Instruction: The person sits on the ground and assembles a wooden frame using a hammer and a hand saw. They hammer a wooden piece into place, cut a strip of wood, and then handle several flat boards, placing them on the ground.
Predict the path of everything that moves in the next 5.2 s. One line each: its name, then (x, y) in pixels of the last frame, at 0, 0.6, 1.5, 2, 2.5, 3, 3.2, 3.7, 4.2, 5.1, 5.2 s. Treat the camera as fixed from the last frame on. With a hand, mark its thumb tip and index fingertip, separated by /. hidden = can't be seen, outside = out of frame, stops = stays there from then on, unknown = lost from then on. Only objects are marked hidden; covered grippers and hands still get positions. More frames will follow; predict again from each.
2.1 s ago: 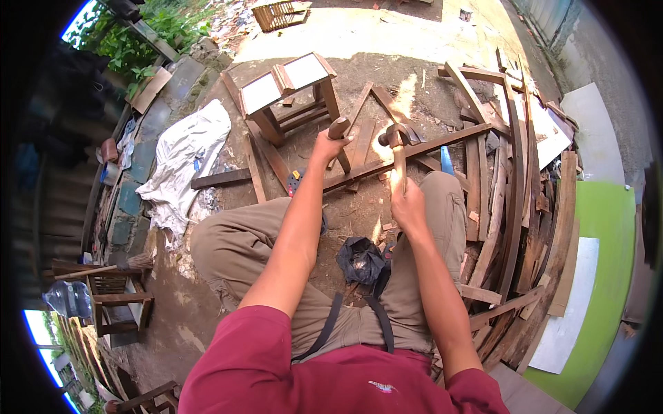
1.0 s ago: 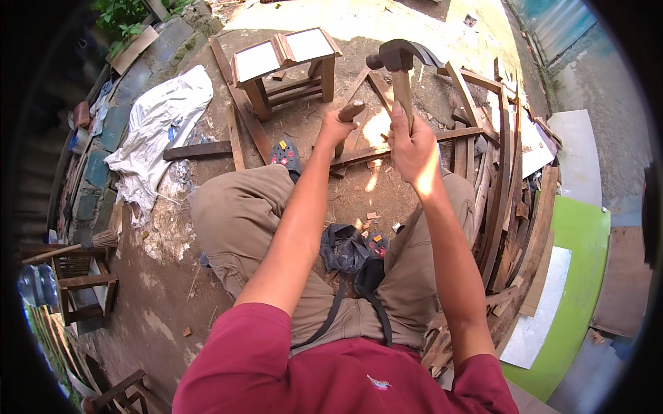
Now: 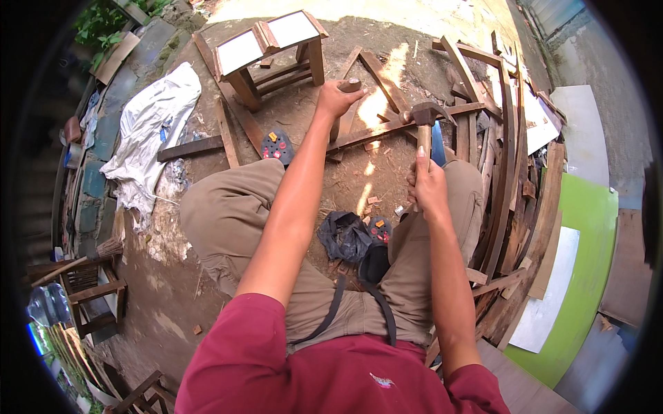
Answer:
claw hammer with wooden handle: (424, 140) (431, 152) (417, 138) (412, 134) (412, 136) (412, 136) (412, 137) (411, 136) (403, 127) (381, 80) (380, 88)
machete with wooden handle: (338, 116) (327, 102) (339, 106) (338, 112) (336, 115) (338, 114) (338, 114) (336, 115) (336, 117) stops
left hand: (366, 90)/(356, 87) (345, 69)/(338, 74) (370, 72)/(357, 70) (367, 84)/(355, 83) (363, 88)/(352, 88) (366, 89)/(355, 88) (364, 91)/(355, 87) (362, 91)/(352, 88) (361, 93)/(354, 89) (359, 101)/(358, 92) (359, 101)/(358, 92)
right hand: (421, 150)/(414, 170) (426, 166)/(425, 185) (415, 145)/(409, 162) (412, 143)/(406, 160) (412, 144)/(405, 163) (412, 146)/(406, 162) (411, 144)/(405, 163) (410, 145)/(405, 163) (400, 137)/(399, 158) (377, 97)/(385, 117) (376, 100)/(386, 119)

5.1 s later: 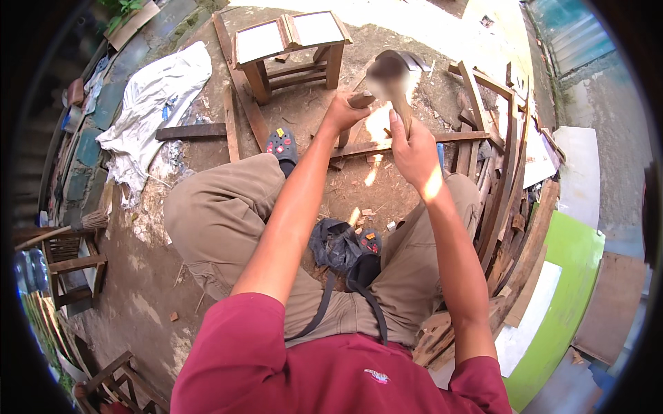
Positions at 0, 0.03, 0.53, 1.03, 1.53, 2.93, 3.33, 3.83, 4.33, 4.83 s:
claw hammer with wooden handle: (399, 98) (396, 106) (410, 73) (398, 96) (398, 87) (395, 96) (395, 99) (399, 100) (385, 114) (410, 130)
right hand: (392, 115)/(395, 135) (391, 117)/(396, 136) (401, 93)/(403, 118) (395, 103)/(399, 121) (391, 101)/(395, 120) (383, 108)/(387, 127) (386, 115)/(392, 131) (389, 113)/(393, 135) (384, 125)/(390, 143) (402, 148)/(398, 170)

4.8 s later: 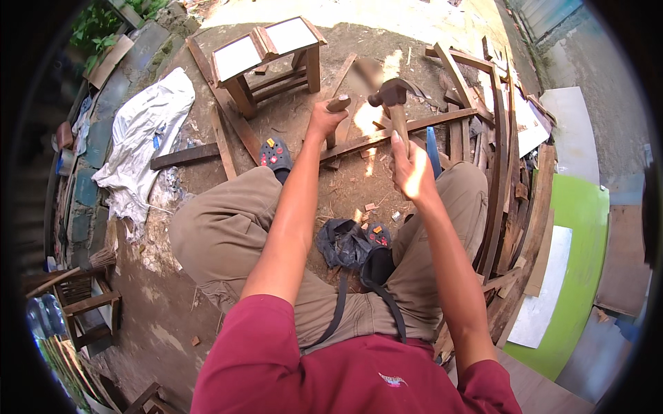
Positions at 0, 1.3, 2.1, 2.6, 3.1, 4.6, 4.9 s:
claw hammer with wooden handle: (398, 119) (412, 213) (513, 192) (467, 165) (419, 178) (416, 189) (416, 189)
machete with wooden handle: (331, 128) (325, 159) (351, 185) stops
left hand: (346, 111)/(343, 104) (283, 156)/(288, 160) (317, 125)/(306, 115) (333, 157)/(317, 136) (297, 148)/(291, 135) (322, 173)/(306, 170) (323, 175)/(303, 165)
right hand: (393, 138)/(394, 160) (401, 216)/(398, 230) (509, 201)/(492, 210) (467, 167)/(466, 181) (421, 182)/(421, 190) (381, 143)/(371, 136) (382, 146)/(374, 137)

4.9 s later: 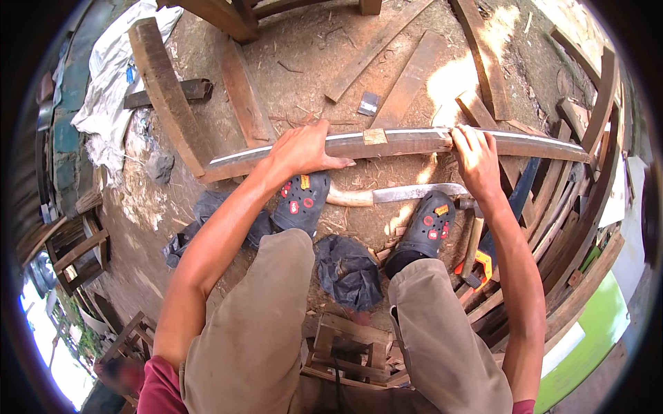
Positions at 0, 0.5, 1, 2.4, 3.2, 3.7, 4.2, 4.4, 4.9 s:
long wooden frame with two short end pieces: (404, 142) (405, 135) (407, 109) (386, 105) (397, 74) (446, 90) (454, 83) (452, 76) (428, 72)
left hand: (347, 166)/(321, 133) (345, 160)/(323, 124) (343, 129)/(325, 89) (339, 128)/(314, 99) (309, 93)/(292, 67) (298, 91)/(285, 65) (286, 94)/(275, 71) (267, 86)/(255, 66) (251, 85)/(240, 66)
right hand: (461, 148)/(455, 128) (446, 152)/(452, 130) (447, 131)/(454, 94) (442, 118)/(449, 90) (451, 92)/(463, 63) (483, 123)/(504, 104) (587, 237)/(597, 248) (580, 230)/(589, 242) (560, 216)/(575, 215)

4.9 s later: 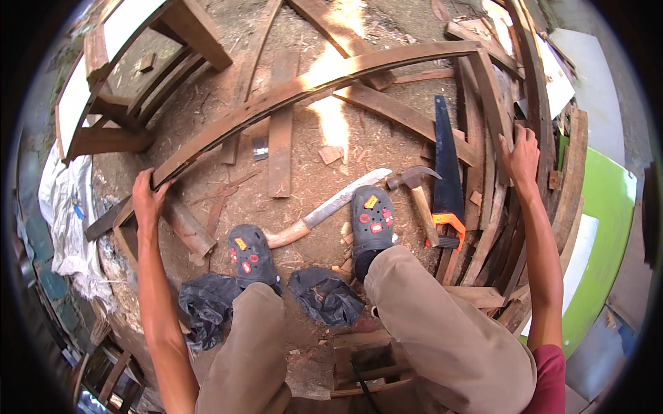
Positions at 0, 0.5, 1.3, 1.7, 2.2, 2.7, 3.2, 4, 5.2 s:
machete with wooden handle: (322, 212) (322, 212) (322, 212) (322, 212) (322, 212) (322, 212) (330, 212) (205, 101) (163, 113)
long wooden frame with two short end pieces: (287, 93) (271, 118) (300, 104) (297, 96) (266, 101) (262, 107) (257, 114) (241, 130) (246, 129)
left hand: (168, 180)/(153, 170) (185, 188)/(166, 175) (197, 180)/(175, 170) (190, 179)/(171, 170) (208, 172)/(186, 168) (212, 171)/(188, 165) (215, 171)/(190, 165) stops
right hand: (503, 137)/(517, 126) (423, 145)/(427, 131) (498, 131)/(519, 122) (508, 118)/(518, 118) (435, 134)/(440, 118) (341, 217)/(339, 203) (309, 235)/(294, 224) (124, 51)/(152, 71) (97, 93)/(112, 107)

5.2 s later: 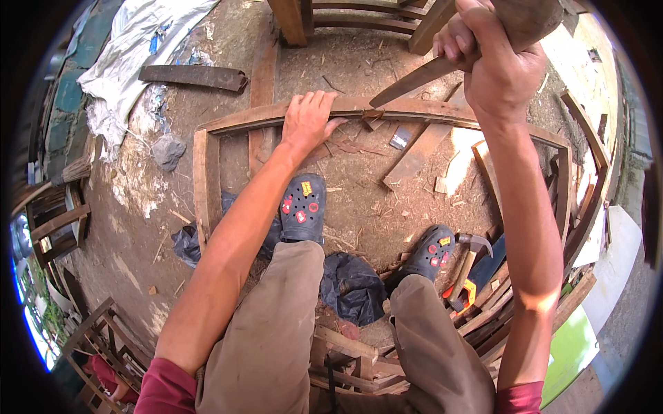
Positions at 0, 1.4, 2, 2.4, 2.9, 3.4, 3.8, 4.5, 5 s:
claw hammer with wooden handle: (467, 264) (467, 264) (468, 256) (465, 260) (611, 246) hidden hidden hidden hidden
machete with wooden handle: (445, 65) (412, 42) (384, 31) (377, 29) (440, 47) (447, 42) (418, 25) (413, 16) (406, 17)
long wooden frame with two short end pieces: (396, 109) (424, 106) stops
left hand: (341, 121)/(334, 94) outside outside outside (503, 51)/(480, 52) (492, 45)/(479, 42) (471, 28)/(460, 25) (463, 11)/(455, 17) (460, 9)/(453, 14)
right hand: (469, 1)/(469, 29) outside (454, 264)/(471, 257) (458, 257)/(462, 259) (580, 276)/(591, 227) unknown

